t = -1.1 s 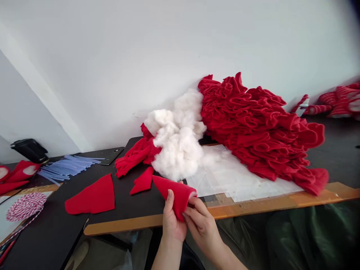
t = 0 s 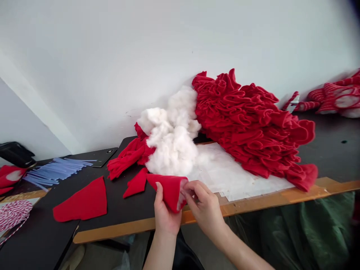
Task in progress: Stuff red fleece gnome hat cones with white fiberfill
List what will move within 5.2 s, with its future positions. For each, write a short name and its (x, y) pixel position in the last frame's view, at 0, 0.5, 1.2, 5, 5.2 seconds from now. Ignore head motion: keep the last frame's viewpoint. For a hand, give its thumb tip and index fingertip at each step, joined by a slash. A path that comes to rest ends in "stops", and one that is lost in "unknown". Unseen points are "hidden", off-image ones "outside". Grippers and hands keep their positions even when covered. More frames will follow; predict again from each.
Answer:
red fleece hat cone: (170, 191) (174, 192) (171, 192) hidden (10, 176)
left hand: (160, 181)/(172, 179) (166, 193)/(162, 181) (158, 196)/(165, 187) unknown
right hand: (184, 193)/(181, 195) (185, 200)/(188, 193) (172, 214)/(166, 214) unknown

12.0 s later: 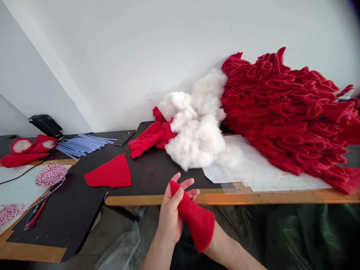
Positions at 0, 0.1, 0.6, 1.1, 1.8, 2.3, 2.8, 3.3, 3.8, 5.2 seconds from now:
red fleece hat cone: (195, 218) (194, 218) (196, 219) (186, 211) (200, 162) (208, 158) (203, 167) (190, 171) (193, 173) (192, 170)
white fiberfill tuft: hidden hidden hidden hidden (210, 133) (284, 135) (233, 193) (209, 188) (197, 185) hidden
left hand: (183, 187)/(180, 175) (186, 190)/(179, 176) (186, 195)/(177, 178) (167, 181)/(168, 181) (218, 148)/(220, 147) (217, 135)/(216, 133) (194, 142)/(191, 140) (184, 159)/(186, 157) (193, 161)/(191, 159) (193, 177)/(191, 177)
right hand: (170, 203)/(168, 208) (186, 202)/(200, 197) (186, 200)/(170, 180) (193, 223)/(189, 219) (214, 142)/(209, 139) (294, 133)/(285, 128) (235, 190)/(228, 175) (213, 185)/(206, 176) (203, 191)/(194, 180) (201, 185)/(188, 176)

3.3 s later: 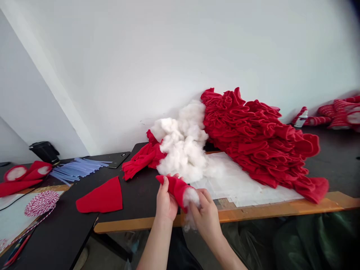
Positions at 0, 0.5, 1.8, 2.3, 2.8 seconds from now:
red fleece hat cone: (177, 190) (181, 191) (179, 188) (179, 196) (179, 199)
white fiberfill tuft: (191, 204) (181, 203) hidden hidden hidden
left hand: (169, 177)/(171, 176) (177, 179)/(177, 177) (177, 195)/(175, 195) (169, 184)/(176, 182) (166, 182)/(170, 179)
right hand: (195, 201)/(189, 193) (188, 208)/(178, 198) (187, 203)/(176, 194) (180, 213)/(168, 205) (175, 205)/(174, 190)

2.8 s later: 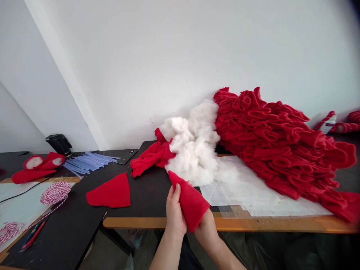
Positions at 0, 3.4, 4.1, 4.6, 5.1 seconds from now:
red fleece hat cone: (191, 202) (196, 229) (192, 216) (192, 216) (197, 211)
left hand: (177, 183)/(181, 181) (174, 192)/(179, 190) (174, 194)/(182, 188) (176, 193)/(188, 188) (183, 193)/(189, 189)
right hand: (186, 209)/(185, 192) (156, 212)/(148, 214) (182, 211)/(174, 200) unknown

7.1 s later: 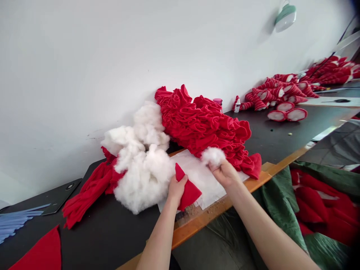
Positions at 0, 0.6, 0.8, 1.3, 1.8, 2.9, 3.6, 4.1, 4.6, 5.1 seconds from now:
red fleece hat cone: hidden (181, 198) (166, 206) (149, 227) (140, 215) (179, 198) (155, 212) (152, 216) (142, 211) (140, 218)
white fiberfill tuft: (213, 157) (196, 204) (179, 206) (162, 261) (155, 232) (192, 212) (163, 226) (161, 232) (155, 217) (150, 235)
right hand: (211, 155)/(209, 155) (195, 205)/(192, 196) (183, 219)/(172, 214) (152, 241)/(137, 233) (181, 181)/(183, 168) (191, 204)/(186, 192) (169, 213)/(163, 206) (163, 218)/(158, 215) (157, 212)/(154, 198) (151, 232)/(145, 217)

